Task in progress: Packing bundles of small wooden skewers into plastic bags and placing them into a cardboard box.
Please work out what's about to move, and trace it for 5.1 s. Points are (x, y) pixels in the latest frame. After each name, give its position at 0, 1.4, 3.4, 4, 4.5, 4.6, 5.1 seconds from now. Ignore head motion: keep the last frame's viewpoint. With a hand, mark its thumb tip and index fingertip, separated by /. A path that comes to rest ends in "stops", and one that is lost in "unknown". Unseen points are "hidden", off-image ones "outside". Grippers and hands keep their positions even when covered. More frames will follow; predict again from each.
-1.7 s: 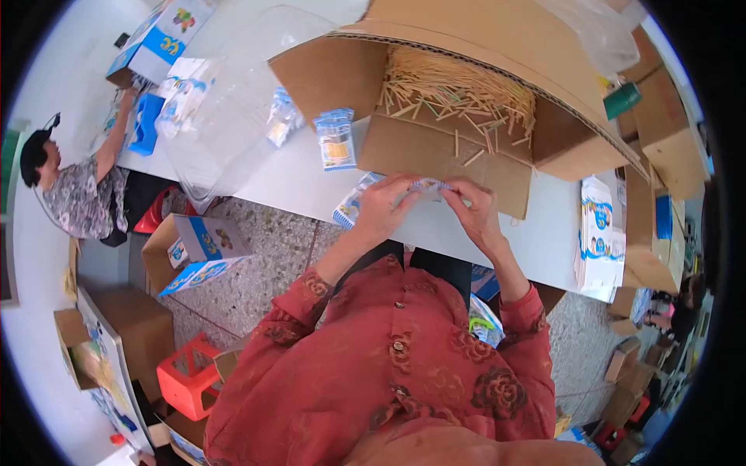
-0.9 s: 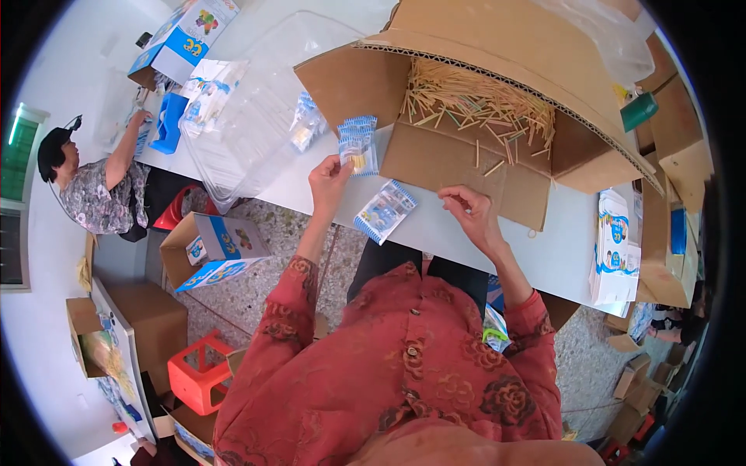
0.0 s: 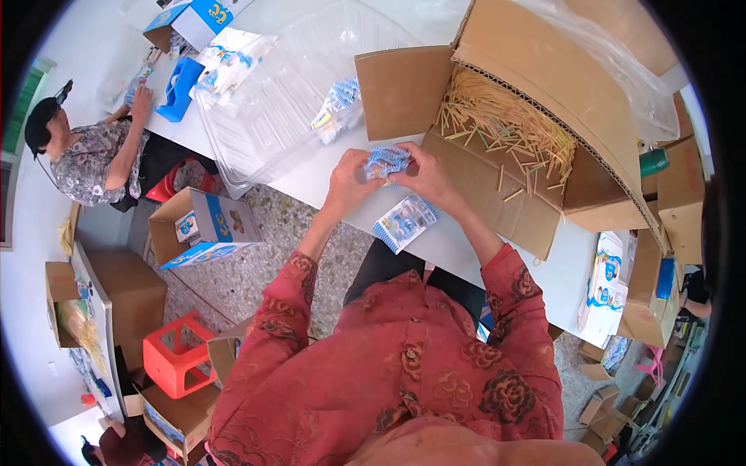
blue-striped plastic bag: (384, 167) (313, 117) (309, 137) hidden hidden hidden hidden
stack of filled skewer bags: (387, 161) (316, 111) (317, 130) (337, 117) (323, 130) stops
left hand: (377, 180)/(371, 151) (307, 127)/(316, 110) (326, 84)/(337, 78) (332, 131)/(330, 105) (318, 115)/(318, 77) (343, 157)/(350, 125) (404, 232)/(388, 195)
right hand: (390, 178)/(395, 152) (474, 219)/(472, 212) (472, 213)/(468, 210) (470, 217)/(468, 212) (429, 218)/(438, 196) (420, 218)/(432, 196) (415, 222)/(424, 199)

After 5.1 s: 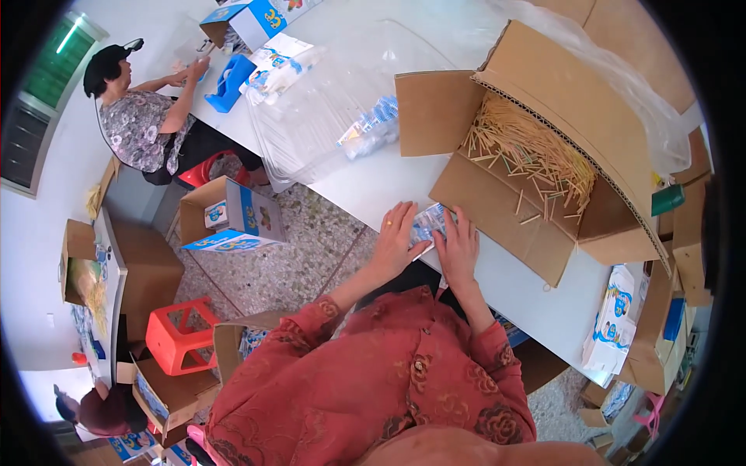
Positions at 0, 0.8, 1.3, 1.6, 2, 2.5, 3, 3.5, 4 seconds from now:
blue-striped plastic bag: (427, 226) (448, 247) (457, 235) (461, 233) (475, 247) (482, 251) (470, 241) (469, 243) (453, 235)
left hand: (423, 243)/(412, 205) (441, 257)/(432, 251) (456, 244)/(452, 243) (459, 248)/(456, 245) (474, 259)/(465, 255) (476, 257)/(470, 253) (460, 251)/(459, 245) (462, 251)/(463, 242) (448, 244)/(450, 234)
right hand: (435, 234)/(446, 213) (452, 251)/(464, 247) (478, 244)/(486, 225) (480, 251)/(484, 234) (486, 256)/(489, 247) (487, 258)/(492, 250) (478, 256)/(482, 252) (516, 228)/(519, 219) (566, 202)/(565, 195)

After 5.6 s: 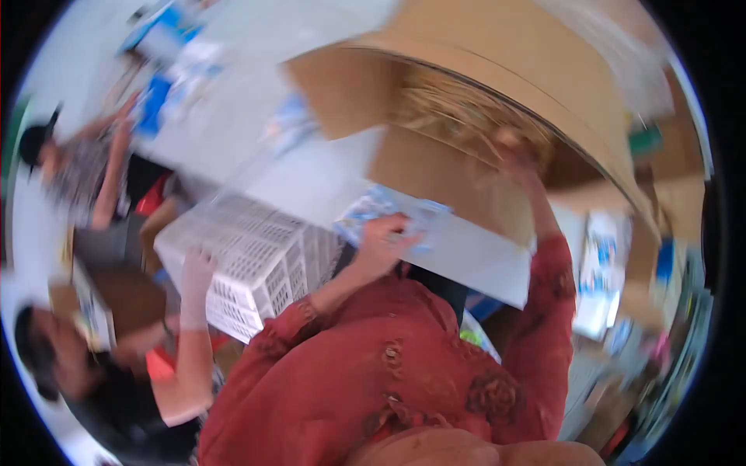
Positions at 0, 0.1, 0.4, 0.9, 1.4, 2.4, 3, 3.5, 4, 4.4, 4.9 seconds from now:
blue-striped plastic bag: (424, 221) (438, 228) (410, 199) (413, 200) (415, 196) (416, 184) (299, 180) (248, 196) (357, 210) (397, 221) (434, 219)
bundle of wooden skewers: hidden hidden (494, 133) (467, 167) (450, 169) (419, 170) (295, 174) (244, 194) (357, 196) hidden hidden
left hand: (414, 238)/(408, 230) (425, 242)/(416, 237) (404, 214)/(397, 213) (408, 211)/(401, 209) (414, 203)/(406, 201) (416, 197)/(415, 188) (308, 194)/(305, 181) (259, 206)/(253, 197) (355, 226)/(354, 212) (384, 234)/(381, 228) (408, 210)/(412, 205)
right hand: (495, 157)/(493, 148) (495, 151)/(499, 151) (483, 134)/(485, 135) (437, 190)/(437, 184) (431, 187)/(431, 182) (421, 167)/(404, 155) (392, 169)/(388, 156) (376, 168)/(379, 161) (375, 221)/(362, 196) (416, 238)/(416, 228) (447, 230)/(445, 225)

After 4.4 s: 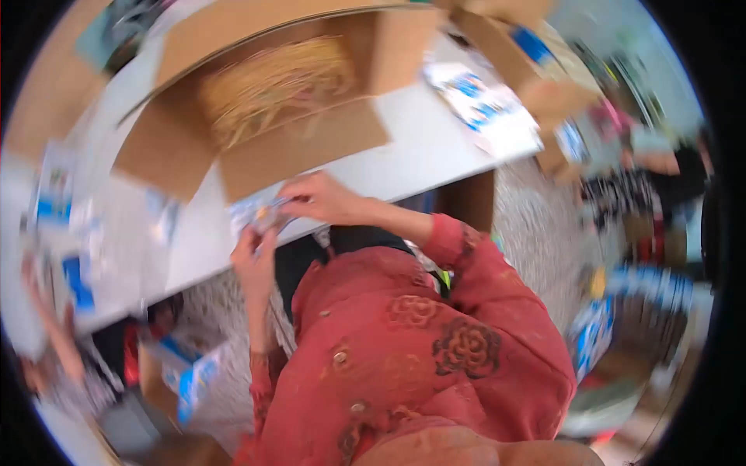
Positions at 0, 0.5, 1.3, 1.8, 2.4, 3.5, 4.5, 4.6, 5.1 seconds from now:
blue-striped plastic bag: (266, 214) (318, 189) (302, 195) (302, 191) (299, 181) (227, 203) (195, 188) stops
left hand: (268, 232)/(265, 231) (283, 204)/(283, 198) (283, 213)/(280, 215) (289, 209)/(284, 208) (290, 206)/(286, 200) (247, 221)/(244, 213) (208, 202)/(203, 209) (204, 207)/(193, 212) (259, 236)/(231, 226)
right hand: (285, 212)/(281, 206) (314, 189)/(311, 188) (299, 209)/(294, 194) (296, 213)/(290, 196) (299, 199)/(298, 191) (308, 190)/(302, 185) (308, 203)/(302, 201) (303, 205)/(297, 203) (261, 218)/(252, 200)

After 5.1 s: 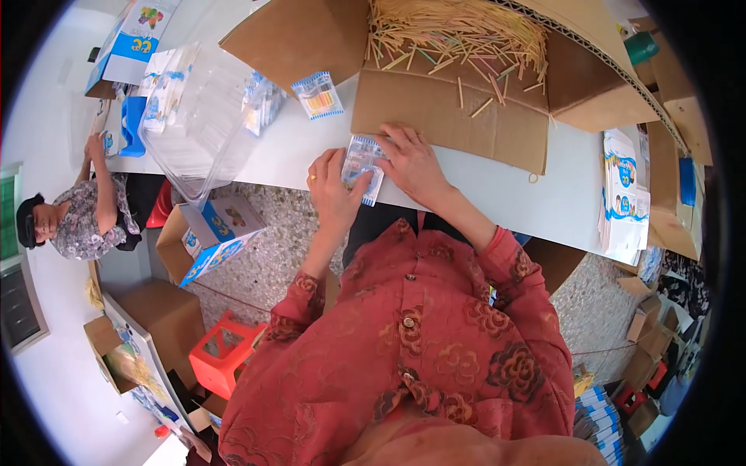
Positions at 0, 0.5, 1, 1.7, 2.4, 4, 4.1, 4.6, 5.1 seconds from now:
blue-striped plastic bag: (362, 167) (358, 164) (383, 168) (412, 178) (448, 161) (447, 171) (446, 170) (445, 180) (452, 175)
left hand: (365, 177)/(341, 152) (375, 172)/(347, 148) (400, 179)/(393, 178) (409, 188)/(394, 194) (339, 151)/(327, 162) (433, 180)/(426, 179) (435, 183)/(426, 183) (437, 193)/(424, 190) (441, 189)/(430, 185)
right hand: (378, 162)/(379, 138) (388, 158)/(386, 147) (421, 136)/(421, 136) (427, 170)/(430, 163) (436, 147)/(437, 147) (463, 175)/(462, 146) (456, 178)/(454, 157) (455, 194)/(458, 185) (453, 179)/(456, 167)

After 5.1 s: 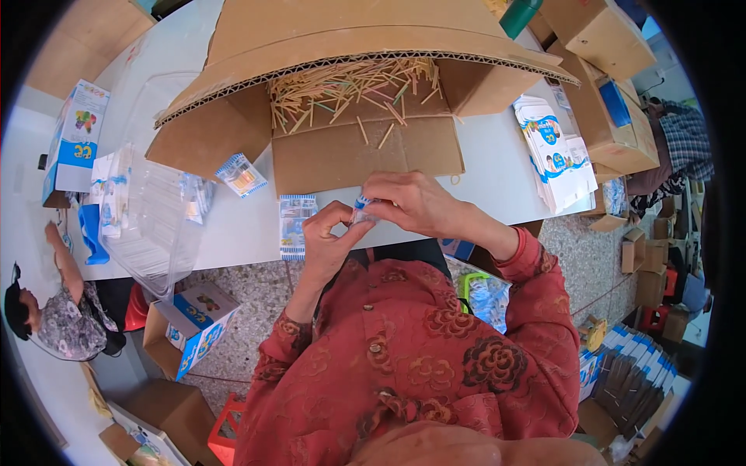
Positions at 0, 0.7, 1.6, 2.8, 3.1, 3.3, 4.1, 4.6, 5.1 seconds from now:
blue-striped plastic bag: (364, 211) (335, 199) (315, 202) (322, 195) (337, 184) (346, 182) (352, 179) (346, 170) (333, 174)
bundle of wooden skewers: hidden hidden hidden (366, 98) (361, 130) (363, 129) (350, 150) (347, 157) hidden
left hand: (367, 224)/(356, 224) (342, 202)/(335, 202) (320, 217)/(316, 211) (324, 208)/(318, 206) (336, 201)/(330, 199) (344, 200)/(338, 198) (350, 192)/(345, 181) (345, 187)/(341, 173) (333, 188)/(331, 175)
right hand: (370, 212)/(369, 201) (356, 200)/(349, 195) (336, 86)/(342, 67) (356, 109)/(359, 104) (346, 144)/(345, 139) (345, 146)/(345, 140) (344, 172)/(346, 161) (341, 145)/(328, 143) (333, 156)/(310, 135)

